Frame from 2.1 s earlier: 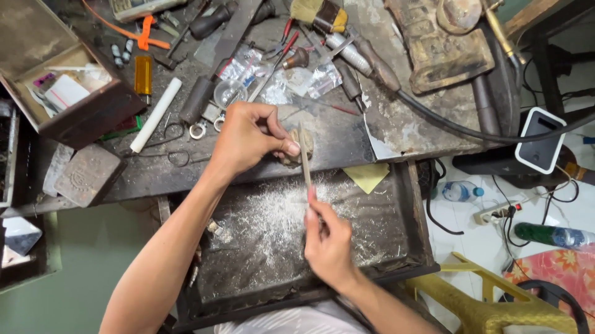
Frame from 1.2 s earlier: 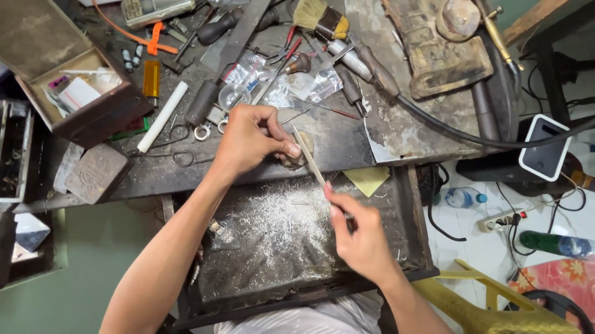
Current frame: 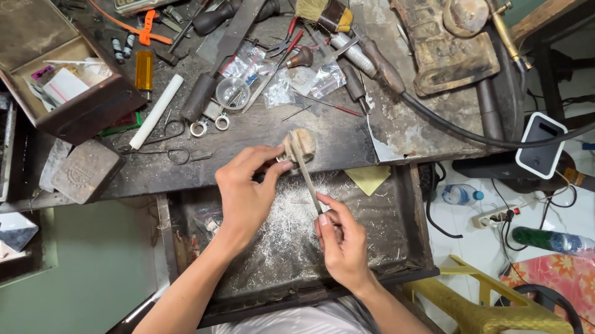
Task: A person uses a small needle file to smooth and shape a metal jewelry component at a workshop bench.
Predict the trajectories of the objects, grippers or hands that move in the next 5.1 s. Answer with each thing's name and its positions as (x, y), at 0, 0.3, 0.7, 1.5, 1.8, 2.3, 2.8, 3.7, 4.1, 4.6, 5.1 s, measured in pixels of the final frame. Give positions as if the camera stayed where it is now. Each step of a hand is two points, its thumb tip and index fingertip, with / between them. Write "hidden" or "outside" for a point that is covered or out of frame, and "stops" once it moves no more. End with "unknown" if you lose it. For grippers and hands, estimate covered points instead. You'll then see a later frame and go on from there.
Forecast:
metal hand file: (308, 180) (302, 184) (298, 184) (296, 179) (284, 153) (295, 181) (325, 166) (312, 164) (306, 145) (309, 164) (308, 164)
silver ring: (286, 157) (284, 158) (280, 155) (280, 155) (279, 157) (279, 155) (283, 157) (298, 148) stops
left hand: (288, 161)/(285, 151) (284, 166)/(283, 159) (277, 165)/(281, 161) (279, 159)/(284, 168) (279, 161)/(284, 170) (269, 164)/(279, 166) (273, 163)/(280, 163) (301, 154)/(295, 149) stops
right hand: (320, 221)/(317, 198) (313, 223)/(312, 199) (310, 224)/(305, 202) (309, 222)/(299, 205) (298, 193)/(285, 177) (305, 226)/(297, 202) (327, 208)/(329, 183) (321, 207)/(320, 181) (315, 189)/(303, 174) (317, 208)/(305, 194) (314, 206)/(304, 193)

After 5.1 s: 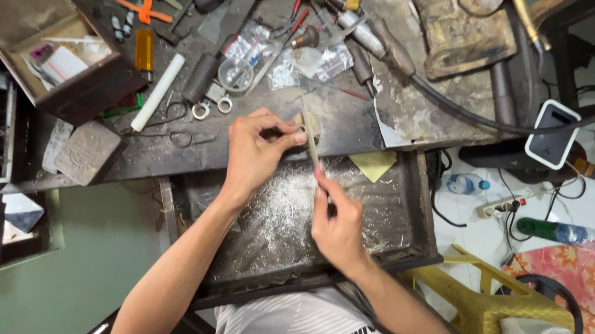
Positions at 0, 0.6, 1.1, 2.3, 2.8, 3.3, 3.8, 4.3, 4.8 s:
metal hand file: (312, 148) (313, 149) (316, 163) (319, 157) (317, 149) (309, 127) (319, 158) (319, 161) (318, 155)
right hand: (318, 191)/(308, 178) (319, 193)/(307, 182) (320, 205)/(317, 187) (323, 199)/(321, 178) (322, 189)/(318, 170) (326, 196)/(323, 176) (327, 196)/(325, 172) (323, 201)/(320, 179) (328, 193)/(317, 181)

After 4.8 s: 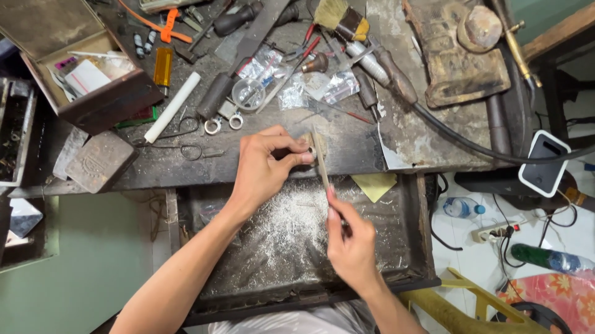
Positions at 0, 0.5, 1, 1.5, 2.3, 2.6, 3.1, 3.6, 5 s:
metal hand file: (324, 174) (320, 161) (315, 150) (316, 153) (312, 143) (329, 176) (311, 137) (314, 132) (318, 147)
right hand: (331, 212)/(322, 200) (331, 201)/(318, 185) (324, 189)/(316, 169) (331, 192)/(318, 173) (327, 182)/(313, 166) (339, 217)/(335, 192) (325, 178)/(315, 152) (323, 176)/(315, 148) (326, 185)/(313, 173)

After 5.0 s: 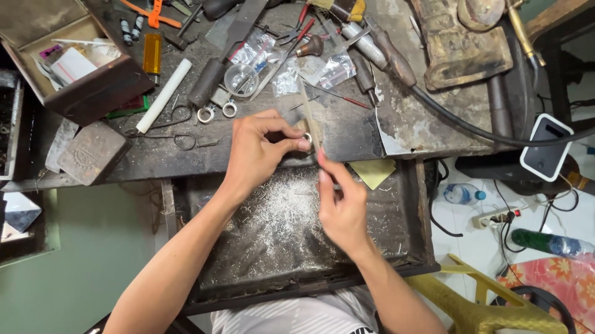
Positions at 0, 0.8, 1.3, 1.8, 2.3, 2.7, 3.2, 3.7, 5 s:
metal hand file: (313, 133) (310, 131) (310, 132) (314, 139) (326, 159) (324, 154) (324, 157) (318, 144) (325, 134)
right hand: (323, 171)/(309, 160) (324, 168)/(310, 153) (322, 170)/(308, 152) (326, 178)/(315, 160) (341, 195)/(326, 178) (339, 194)/(324, 177) (337, 193)/(324, 177) (327, 180)/(315, 164) (336, 170)/(325, 154)

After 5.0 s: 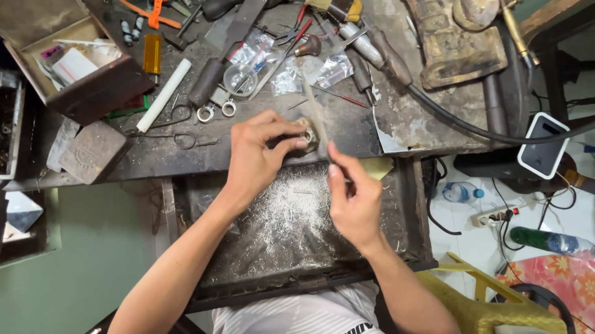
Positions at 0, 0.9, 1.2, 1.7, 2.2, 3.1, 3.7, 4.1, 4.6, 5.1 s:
metal hand file: (323, 132) (310, 143) (310, 116) (309, 122) (307, 154) (305, 158) (308, 118) (309, 118) (310, 136) (314, 157)
left hand: (309, 143)/(308, 130) (312, 137)/(304, 122) stops
right hand: (334, 168)/(323, 151) (306, 185)/(298, 173) (307, 163)/(300, 146) (307, 171)/(297, 158) (300, 196)/(293, 182) (295, 198)/(288, 184) (305, 167)/(296, 148) (305, 169)/(297, 149) (313, 179)/(302, 161) (320, 205)/(308, 186)

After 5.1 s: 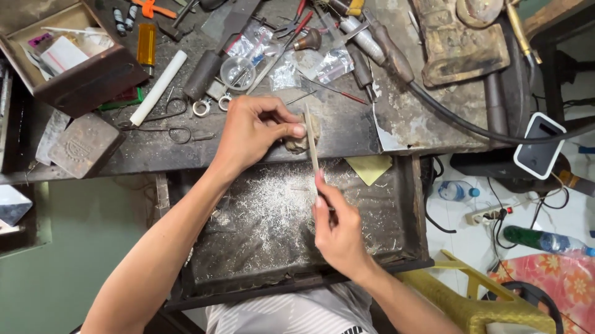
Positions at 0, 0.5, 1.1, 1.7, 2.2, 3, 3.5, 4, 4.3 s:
metal hand file: (313, 154) (312, 156) (305, 120) (314, 151) (316, 163) (316, 150) (319, 157) (319, 152) (315, 141)
right hand: (318, 203)/(307, 184) (315, 198)/(303, 187) (317, 163)/(305, 146) (320, 194)/(310, 178) (323, 204)/(312, 186) (326, 194)/(312, 178) (332, 200)/(317, 184) (330, 194)/(316, 179) (326, 181)/(311, 164)

